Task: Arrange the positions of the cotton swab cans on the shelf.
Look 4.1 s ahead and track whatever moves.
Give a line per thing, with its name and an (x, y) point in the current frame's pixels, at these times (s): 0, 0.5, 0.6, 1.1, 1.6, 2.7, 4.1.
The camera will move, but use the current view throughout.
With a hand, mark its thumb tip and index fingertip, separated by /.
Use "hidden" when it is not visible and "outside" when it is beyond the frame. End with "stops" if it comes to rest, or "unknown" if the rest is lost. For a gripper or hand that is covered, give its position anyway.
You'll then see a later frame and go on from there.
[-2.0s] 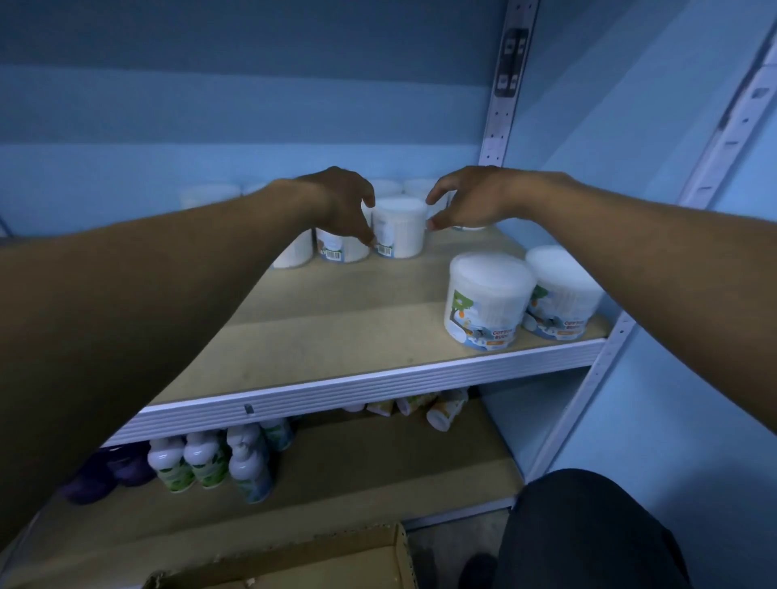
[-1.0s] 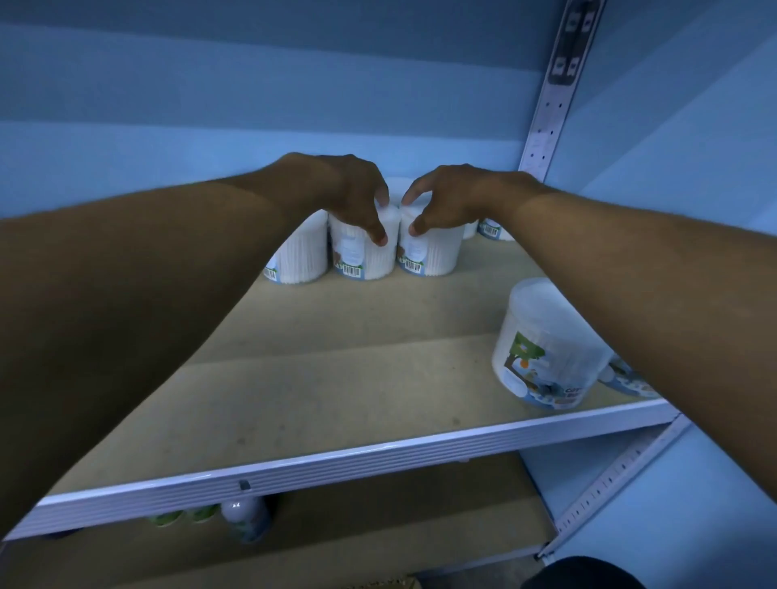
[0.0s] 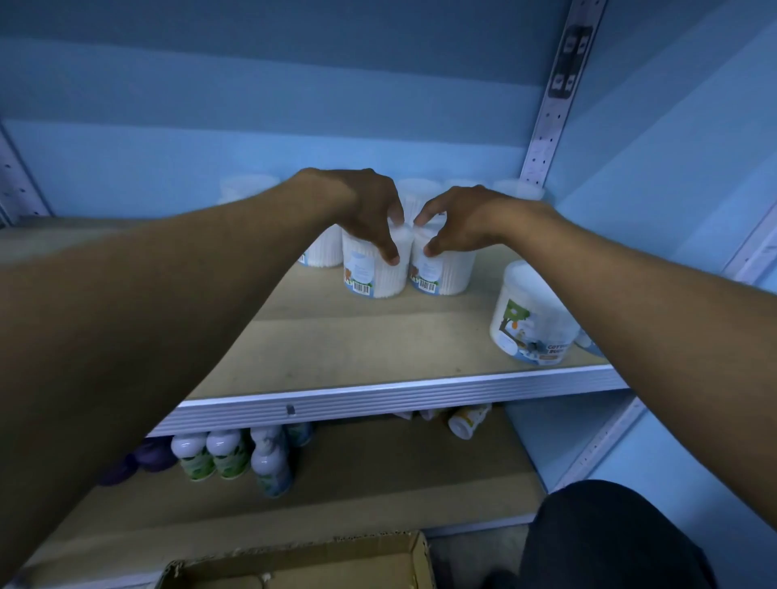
white cotton swab can: (375, 261) (363, 293) (362, 300) (356, 312) (364, 308) (365, 316) (371, 320)
white cotton swab can: (442, 260) (441, 290) (440, 296) (444, 310) (451, 310) (453, 312) (462, 320)
left hand: (402, 259)/(400, 222) (395, 288)/(392, 244) (394, 297)/(391, 251) (386, 300)/(385, 257) (413, 302)/(382, 252) (392, 302)/(383, 275) (425, 305)/(372, 276)
right hand: (420, 248)/(414, 219) (417, 276)/(408, 243) (417, 283)/(407, 248) (411, 292)/(410, 261) (422, 294)/(417, 251) (420, 299)/(420, 259) (441, 311)/(427, 264)

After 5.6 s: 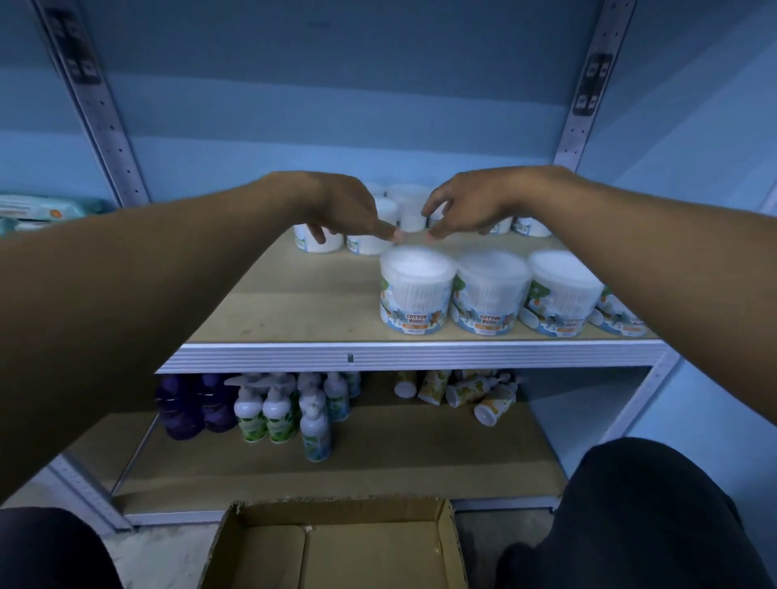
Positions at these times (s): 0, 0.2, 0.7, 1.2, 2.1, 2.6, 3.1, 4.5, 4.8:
white cotton swab can: (318, 237) (318, 237) (317, 223) (318, 228) (291, 254) (271, 275) (262, 289) stops
white cotton swab can: (371, 231) (371, 231) (363, 217) (367, 223) (349, 250) (337, 274) (332, 287) stops
left hand: (405, 232)/(371, 226) (359, 222)/(342, 197) (336, 222)/(332, 188) (338, 217)/(339, 191) (308, 228)/(318, 213) (292, 249)/(302, 231) (293, 263)/(291, 241) (285, 268)/(282, 227) (262, 273)/(282, 241)
right hand: (423, 239)/(422, 217) (390, 230)/(394, 205) (357, 215)/(361, 189) (350, 216)/(356, 190) (322, 239)/(339, 220) (307, 259)/(329, 247) (314, 280)/(305, 244) (310, 280)/(301, 214) (307, 280)/(324, 250)

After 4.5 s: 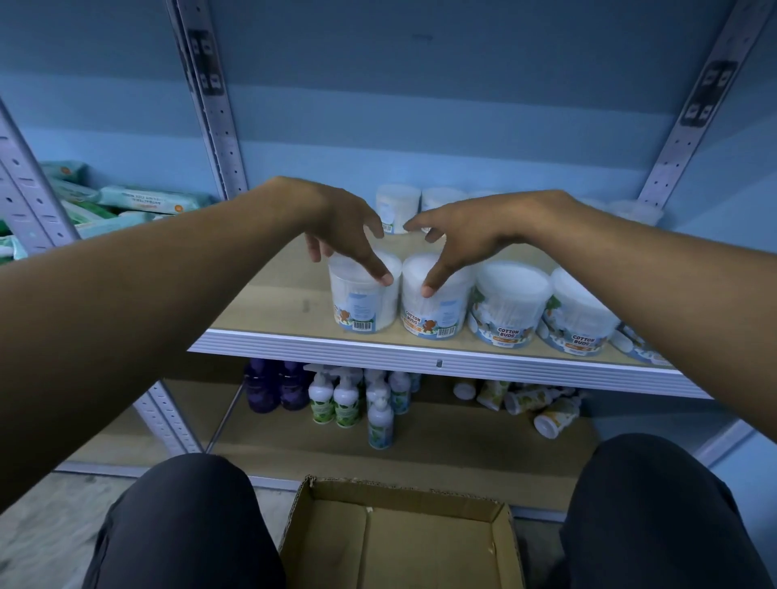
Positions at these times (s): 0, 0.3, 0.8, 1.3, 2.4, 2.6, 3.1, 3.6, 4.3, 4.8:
white cotton swab can: (397, 208) (397, 208) (397, 208) (397, 208) (397, 208) (397, 208) (397, 208) (397, 209) (393, 223) (387, 241)
white cotton swab can: (443, 202) (443, 202) (443, 202) (443, 202) (443, 202) (443, 202) (443, 202) (440, 206) (440, 218) (441, 233)
left hand: (395, 278)/(384, 237) (372, 281)/(384, 250) (391, 285)/(371, 255) (384, 284)/(377, 244) (401, 248)/(379, 232) (396, 236)/(386, 209) (410, 216)/(407, 184) (413, 206)/(414, 181) (412, 215)/(409, 194) (406, 223)/(403, 214)
right hand: (419, 292)/(406, 227) (415, 291)/(424, 262) (421, 290)/(410, 257) (421, 289)/(411, 256) (432, 245)/(432, 237) (447, 231)/(445, 218) (430, 207)/(432, 182) (424, 201)/(429, 184) (420, 207)/(425, 194) (423, 229)/(419, 215)

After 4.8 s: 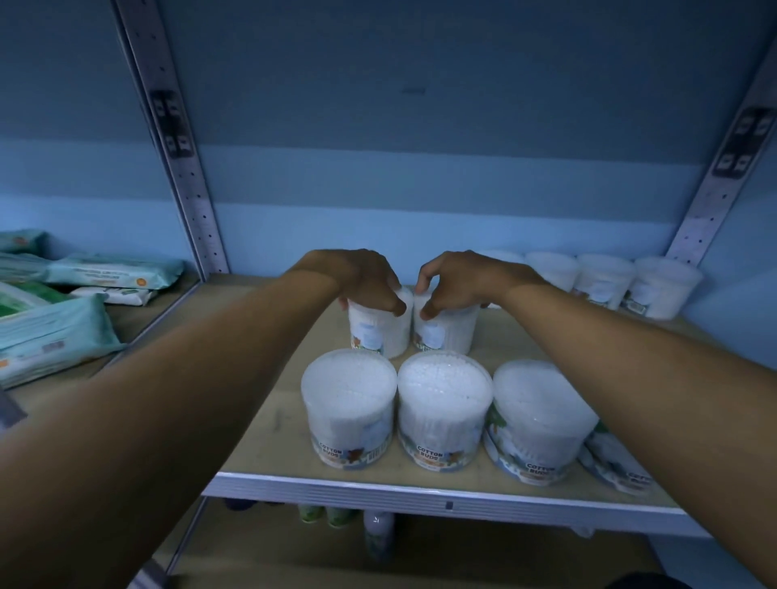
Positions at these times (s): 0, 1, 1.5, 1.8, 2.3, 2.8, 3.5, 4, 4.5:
white cotton swab can: (379, 323) (380, 329) (376, 322) (378, 322) (375, 320) (372, 322) (366, 326) (360, 332) (358, 333)
left hand: (401, 304)/(397, 289) (412, 320)/(389, 289) (399, 312)/(391, 269) (402, 311)/(386, 272) (408, 301)/(389, 266) (406, 305)/(384, 274) (403, 314)/(383, 284) (398, 327)/(373, 293) (388, 328)/(371, 297)
right hand: (422, 311)/(417, 292) (438, 326)/(424, 297) (423, 312)/(431, 285) (430, 312)/(429, 291) (422, 305)/(424, 282) (424, 311)/(417, 287) (416, 321)/(412, 298) (423, 318)/(408, 308) (423, 329)/(408, 313)

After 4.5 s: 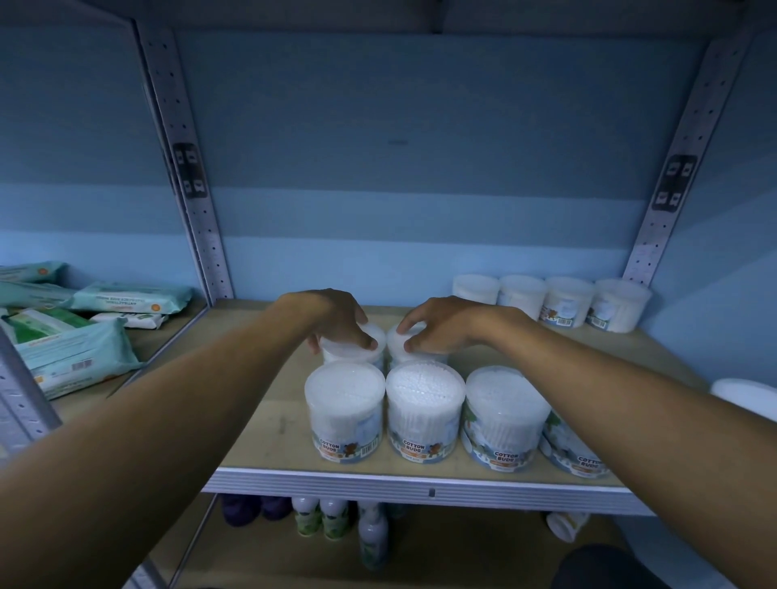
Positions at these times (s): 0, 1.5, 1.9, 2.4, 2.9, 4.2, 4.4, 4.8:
white cotton swab can: (352, 349) (368, 375) hidden hidden hidden hidden hidden hidden
white cotton swab can: (416, 346) (436, 347) stops
white cotton swab can: (475, 290) (475, 290) (477, 301) (476, 304) (482, 324) (481, 332) stops
white cotton swab can: (522, 295) (522, 295) (522, 298) (524, 302) (535, 322) (542, 331) stops
left hand: (378, 342)/(364, 317) (484, 305)/(478, 274) (495, 303)/(485, 280) (494, 300)/(489, 277) (501, 318)/(496, 294) (513, 328)/(499, 295) (500, 330)/(502, 296) (511, 332)/(489, 301)
right hand: (407, 341)/(395, 329) (524, 301)/(514, 280) (507, 297)/(508, 272) (513, 289)/(502, 276) (523, 317)/(510, 300) (541, 330)/(520, 306) (521, 322)/(525, 297) (535, 334)/(515, 306)

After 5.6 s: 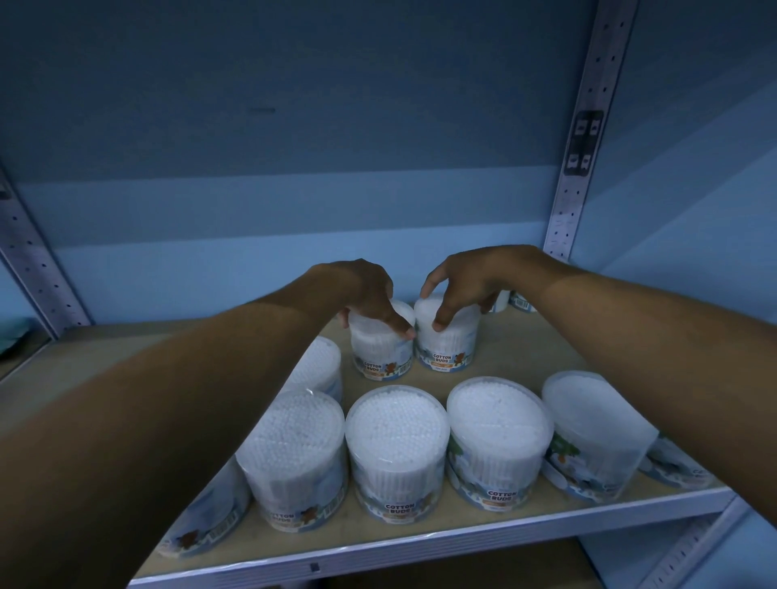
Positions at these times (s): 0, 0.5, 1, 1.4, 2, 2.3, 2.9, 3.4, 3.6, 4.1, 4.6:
white cotton swab can: (382, 342) (379, 352) (380, 359) (381, 360) (381, 363) (391, 366) (391, 366) hidden hidden hidden hidden
white cotton swab can: (447, 335) (448, 348) (456, 357) stops
white cotton swab can: (498, 301) (498, 301) (498, 301) (498, 301) (498, 301) (498, 301) (498, 301) (547, 275) (552, 279) (592, 291) (631, 296)
white cotton swab can: (522, 301) (522, 301) (522, 301) (522, 301) (522, 301) (522, 301) (522, 301) (545, 284) (547, 287) (566, 306) (582, 313)
left hand: (416, 332)/(387, 300) (421, 341)/(373, 316) (426, 355)/(373, 327) (430, 357)/(370, 336) (426, 351)/(375, 332) (437, 323)/(405, 308) (494, 292)/(486, 252) (507, 282)/(497, 256) (508, 281)/(499, 259) (517, 296)/(507, 273) (531, 308)/(516, 269)
right hand: (433, 330)/(424, 300) (437, 348)/(418, 313) (447, 361)/(424, 323) (453, 369)/(424, 332) (442, 340)/(429, 315) (496, 314)/(472, 305) (553, 281)/(536, 255) (519, 273)/(527, 249) (522, 277)/(529, 258) (541, 294)/(537, 273) (551, 297)/(564, 267)

